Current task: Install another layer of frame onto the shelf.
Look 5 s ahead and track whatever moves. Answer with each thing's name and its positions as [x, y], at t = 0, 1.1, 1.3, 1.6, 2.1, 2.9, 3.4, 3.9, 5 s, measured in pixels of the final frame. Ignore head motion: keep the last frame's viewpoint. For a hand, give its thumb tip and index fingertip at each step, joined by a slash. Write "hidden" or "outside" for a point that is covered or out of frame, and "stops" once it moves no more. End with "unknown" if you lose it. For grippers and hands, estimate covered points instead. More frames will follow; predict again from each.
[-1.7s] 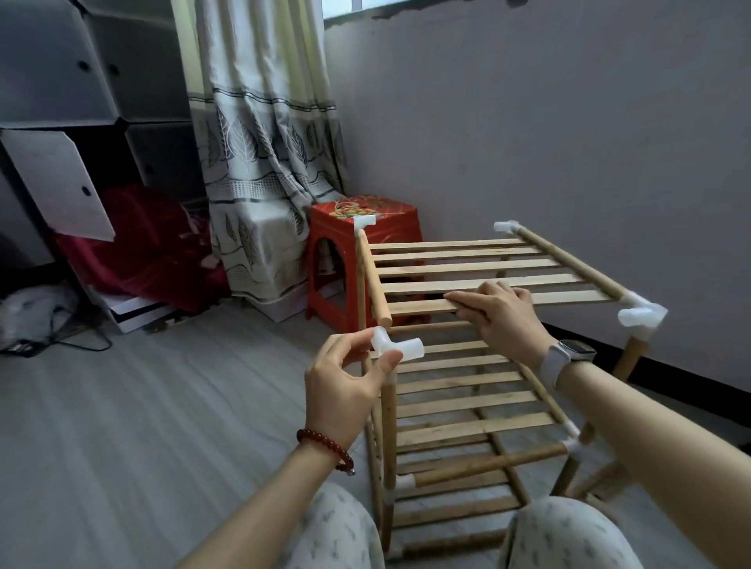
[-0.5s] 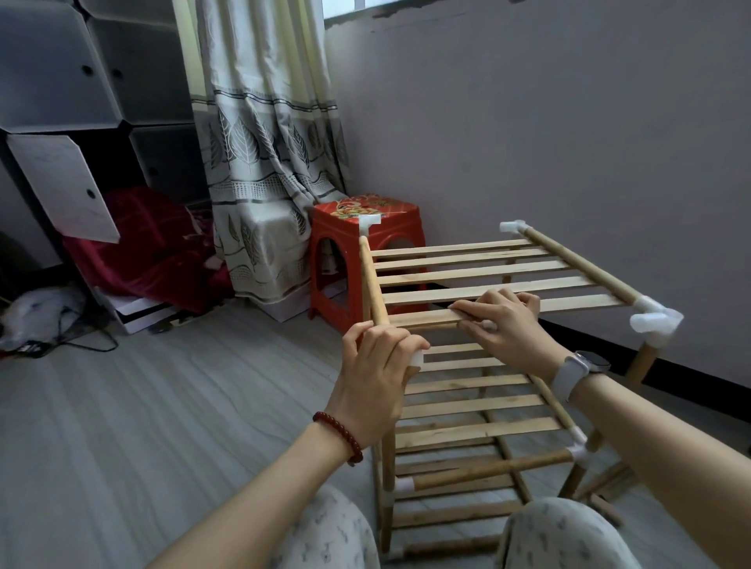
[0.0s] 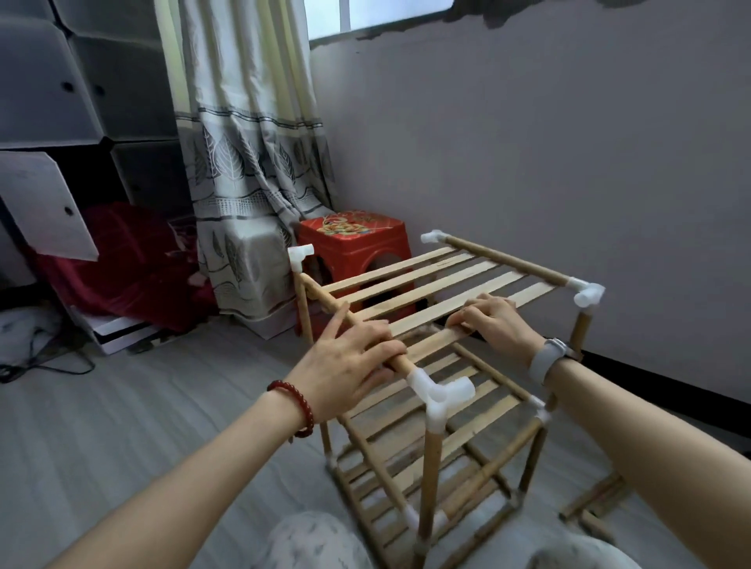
wooden slatted shelf rack: [428, 375] [441, 384] [439, 384] [448, 382] [439, 379] [435, 380] stops
left hand: [392, 366]/[401, 347] [542, 362]/[536, 351] [475, 319]/[477, 297] [280, 279]/[272, 274] [309, 284]/[324, 285] [303, 297]/[318, 298] [291, 301]/[312, 299] [294, 295]/[314, 294] [313, 297]/[308, 293]
right hand: [454, 304]/[443, 329] [567, 312]/[546, 325] [533, 308]/[527, 310] [363, 335]/[363, 312] [330, 320]/[341, 315] [329, 312]/[344, 311] [320, 313]/[330, 306] [330, 313]/[337, 303] [597, 321]/[575, 318]

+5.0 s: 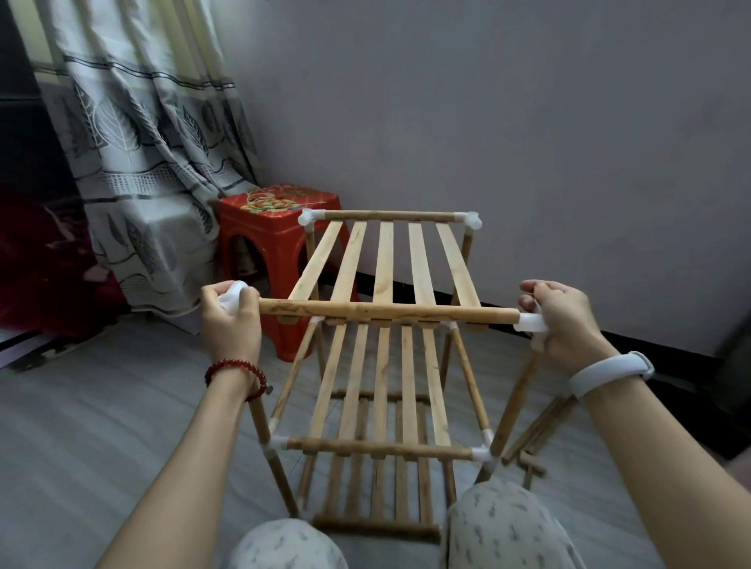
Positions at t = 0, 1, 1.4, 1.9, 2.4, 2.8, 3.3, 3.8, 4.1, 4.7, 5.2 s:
wooden slatted shelf rack: [381, 358] [386, 361] [382, 353] [375, 355] [332, 342] [304, 337] [364, 375] [364, 375] [364, 375] [364, 375] [310, 340]
round wooden rod: [554, 422] [554, 422] [554, 422] [554, 422] [554, 422] [554, 422] [554, 422] [532, 385] [537, 384] [540, 301] [410, 310]
left hand: [244, 288]/[237, 285] [256, 293]/[243, 287] [248, 286]/[243, 276] [232, 292]/[243, 277] [246, 277]/[198, 264] [266, 270]/[263, 251] [464, 397]/[461, 381] [457, 465]/[454, 436] [449, 454]/[445, 435] [451, 299]/[446, 288] [302, 319]/[301, 321]
right hand: [537, 288]/[518, 287] [528, 284]/[507, 285] [522, 288]/[501, 281] [510, 285]/[493, 282] [412, 277]/[401, 274] [332, 325]/[319, 315] [535, 434]/[527, 441] [537, 431]/[548, 442] [539, 430]/[548, 445] [488, 319]/[485, 310] [389, 310]/[376, 289]

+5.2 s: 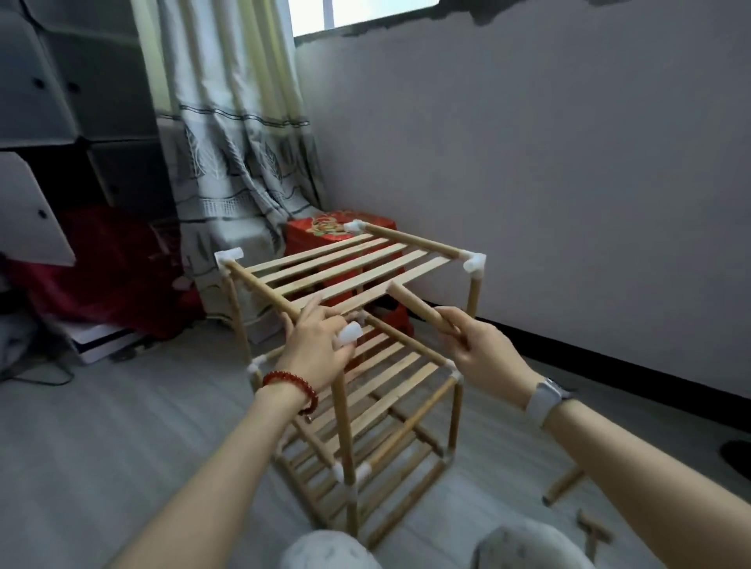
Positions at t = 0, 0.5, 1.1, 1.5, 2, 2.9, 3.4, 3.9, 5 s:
wooden slatted shelf rack: [358, 358] [361, 382] [361, 384] [349, 386] [333, 383] [326, 385] [325, 384] [326, 383] [280, 379]
round wooden rod: [452, 330] [344, 343] [301, 346] [290, 349] [296, 344] [325, 334] [327, 346] [333, 341] [143, 347]
left hand: [352, 335]/[351, 336] [219, 367]/[235, 331] [192, 337]/[217, 315] [176, 335]/[200, 325] [471, 331]/[442, 329] [454, 340]/[434, 348] [452, 356]/[433, 357] [510, 372]/[450, 354] [264, 380]/[235, 379]
right hand: [435, 332]/[423, 310] [295, 346]/[282, 326] [252, 358]/[246, 345] [256, 343]/[249, 336] [426, 298]/[427, 322] [461, 318]/[449, 332] [453, 322]/[438, 323] [442, 308]/[422, 342] [275, 392]/[263, 364]

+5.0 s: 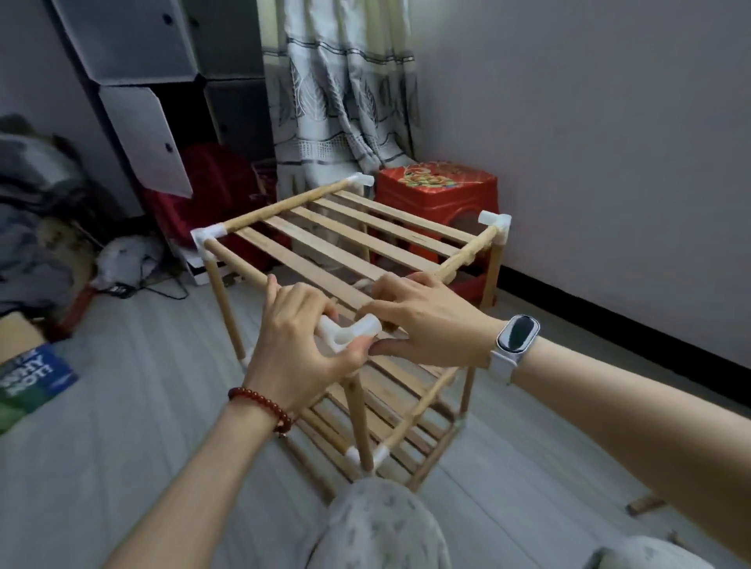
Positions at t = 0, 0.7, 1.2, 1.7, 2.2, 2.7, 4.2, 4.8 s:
wooden slatted shelf rack: [358, 328] [348, 329] [350, 325] [348, 324] [350, 326] [333, 328] [401, 323] [322, 311]
round wooden rod: [261, 279] [191, 262] [196, 262] [194, 258] [204, 258] [185, 223] hidden [222, 229]
round wooden rod: [648, 504] hidden hidden hidden hidden hidden [593, 431] [582, 239]
left hand: [363, 330]/[333, 324] [254, 325]/[248, 298] [256, 313]/[246, 294] [247, 305]/[248, 295] [255, 305]/[265, 305] [210, 274]/[200, 246] [547, 383]/[542, 374] [452, 254]/[441, 257]
right hand: [368, 344]/[357, 313] [276, 324]/[277, 319] [244, 318]/[277, 317] [261, 316]/[274, 319] [307, 302]/[306, 297] [275, 290]/[251, 277] [596, 422]/[604, 417] [583, 270]/[575, 265]

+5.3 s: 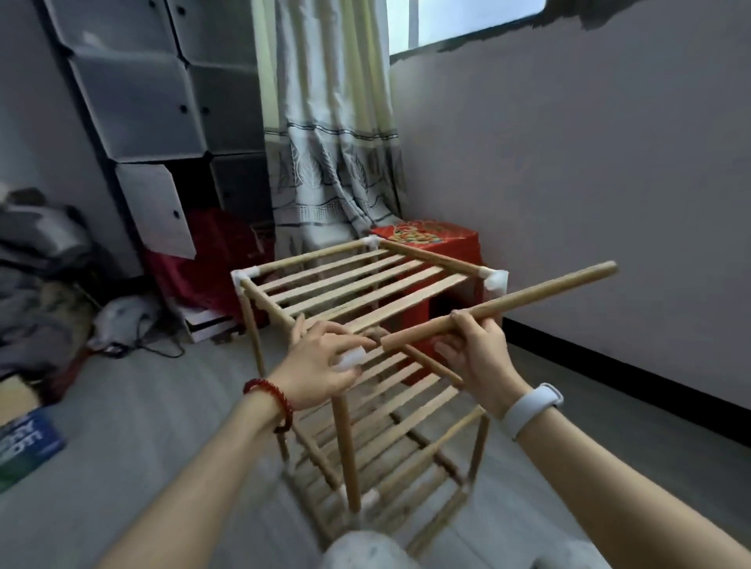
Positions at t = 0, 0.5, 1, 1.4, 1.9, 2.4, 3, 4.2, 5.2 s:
wooden slatted shelf rack: [370, 375] [366, 384] [364, 384] [373, 380] [366, 374] [360, 375] [361, 365] [368, 371] [348, 363]
round wooden rod: [311, 256] [307, 256] [307, 257] [315, 254] [320, 251] [337, 253] [343, 243] [349, 244] [388, 240]
round wooden rod: [499, 305] [412, 322] [407, 340] [414, 341] [392, 347] [382, 360] [376, 355] [378, 344] [314, 325]
left hand: [362, 360]/[377, 336] [295, 364]/[302, 318] [306, 360]/[311, 353] [281, 323]/[303, 319] [261, 323]/[283, 310] [440, 315]/[438, 278] [437, 307]/[467, 281] [475, 325]/[470, 331] [402, 343]/[400, 345]
right hand: [450, 310]/[448, 313] [367, 328]/[364, 332] [349, 343]/[340, 355] [365, 354]/[371, 341] [332, 365]/[340, 366] [474, 295]/[477, 319] [487, 314]/[492, 338] [488, 292]/[482, 322] [416, 332]/[410, 344]

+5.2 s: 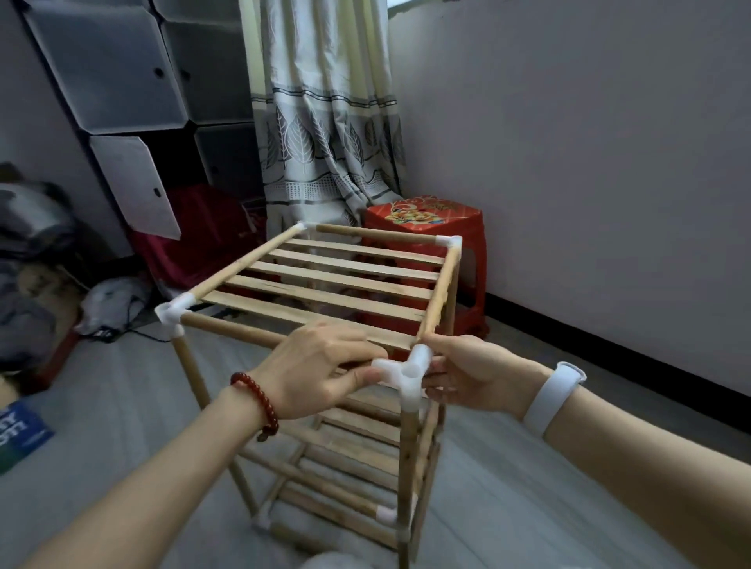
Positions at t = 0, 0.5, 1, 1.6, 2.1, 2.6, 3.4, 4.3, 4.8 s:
wooden slatted shelf rack: [334, 370] [311, 386] [290, 404] [300, 400] [302, 393] [294, 384] [346, 381] [388, 355] [392, 366]
round wooden rod: [375, 235] [360, 247] [361, 266] [366, 265] [372, 262] [361, 262] [391, 232] [401, 233] [406, 227]
round wooden rod: [282, 343] [239, 357] [147, 352] [155, 338] [168, 330] [168, 326] [319, 317] [363, 327] [377, 307]
left hand: [389, 367]/[388, 364] [384, 384]/[350, 403] [212, 403]/[227, 398] [188, 381]/[217, 358] [200, 376]/[230, 348] [188, 371]/[215, 356] [448, 362]/[416, 331] [506, 353]/[470, 340] [406, 316]/[405, 290]
right hand: [409, 342]/[402, 355] [381, 392]/[364, 363] [244, 404]/[255, 384] [214, 400]/[251, 389] [277, 384]/[273, 350] [270, 371]/[262, 358] [476, 350]/[474, 316] [493, 422]/[484, 406] [464, 335]/[467, 300]

